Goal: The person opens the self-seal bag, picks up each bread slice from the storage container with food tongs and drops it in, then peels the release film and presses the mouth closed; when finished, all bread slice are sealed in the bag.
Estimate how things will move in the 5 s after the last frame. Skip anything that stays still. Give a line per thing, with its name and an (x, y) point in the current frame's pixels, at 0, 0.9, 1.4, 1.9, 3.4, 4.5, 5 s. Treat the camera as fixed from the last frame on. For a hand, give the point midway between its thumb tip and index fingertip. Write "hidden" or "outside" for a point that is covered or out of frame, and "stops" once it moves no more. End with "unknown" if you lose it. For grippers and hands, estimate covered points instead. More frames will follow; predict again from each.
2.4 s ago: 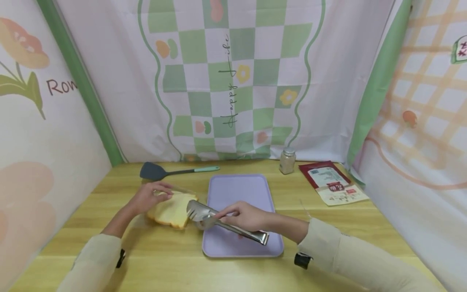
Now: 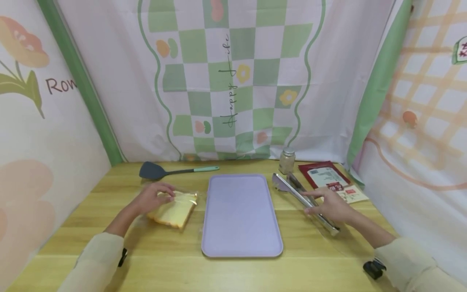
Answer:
clear self-seal bag with bread slices: (174, 209) (173, 210) (173, 210) (173, 210) (171, 208) (202, 192) (203, 187)
left hand: (183, 198) (191, 188) (199, 191) (200, 192) (195, 183) (174, 174) (174, 165)
right hand: (312, 202) (286, 200) (218, 236) (198, 244) (190, 239) (244, 187) (244, 166)

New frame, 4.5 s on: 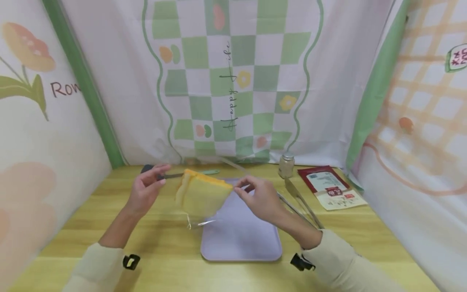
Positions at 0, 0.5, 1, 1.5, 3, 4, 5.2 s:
clear self-seal bag with bread slices: (201, 194) (203, 189) (200, 192) (226, 200) (237, 214) (232, 219) (230, 218)
left hand: (175, 177) (175, 167) (169, 168) (193, 165) (251, 160) (254, 163) (253, 169)
right hand: (244, 189) (243, 169) (237, 166) (265, 165) (257, 149) (259, 155) (268, 163)

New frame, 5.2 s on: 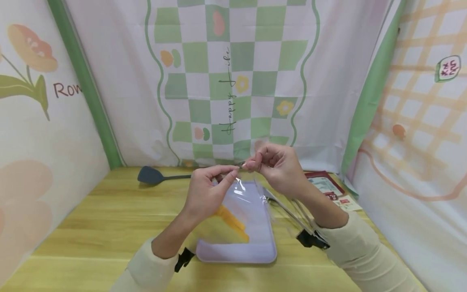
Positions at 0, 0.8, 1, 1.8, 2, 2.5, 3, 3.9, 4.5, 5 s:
clear self-seal bag with bread slices: (225, 219) (223, 219) (222, 219) (221, 219) (220, 217) (213, 211) (217, 204) (224, 206) (221, 205) (207, 206)
thin clear release film strip: hidden hidden hidden hidden (243, 165) (254, 156) (284, 151) (341, 147) hidden hidden
left hand: (248, 171) (244, 170) (243, 170) (240, 170) (238, 167) (219, 161) (206, 158) (207, 155) (208, 154) (203, 155)
right hand: (262, 166) (253, 164) (252, 165) (250, 170) (252, 166) (275, 142) (318, 135) (367, 134) (270, 167) (260, 184)

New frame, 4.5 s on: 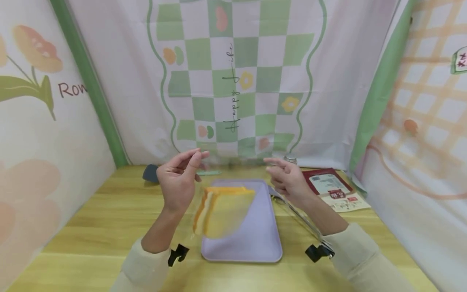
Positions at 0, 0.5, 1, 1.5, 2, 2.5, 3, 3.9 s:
clear self-seal bag with bread slices: (225, 205) (211, 206) (228, 199) (241, 206) (245, 206) (246, 209) (242, 215) (242, 209)
left hand: (211, 153) (206, 154) (198, 157) (203, 169) (202, 178) (201, 184) (196, 182) (208, 177)
right hand: (275, 165) (265, 183) (278, 169) (283, 162) (292, 165) (298, 172) (296, 176) (289, 173)

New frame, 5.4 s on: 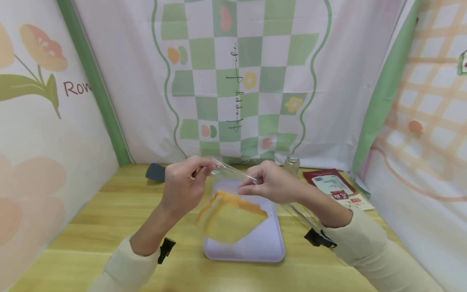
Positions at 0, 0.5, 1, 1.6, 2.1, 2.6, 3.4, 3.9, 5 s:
clear self-seal bag with bread slices: (230, 212) (226, 211) (223, 201) (193, 205) (180, 207) (181, 217) (185, 217) stops
thin clear release film strip: (294, 211) hidden hidden hidden hidden hidden hidden hidden (294, 188)
left hand: (222, 165) (199, 163) (191, 167) (163, 175) (152, 178) (159, 180) (184, 175) (225, 182) (293, 209)
right hand: (251, 194) (281, 189) (263, 174) (235, 181) (222, 188) (215, 183) (248, 174) (289, 174) (310, 163)

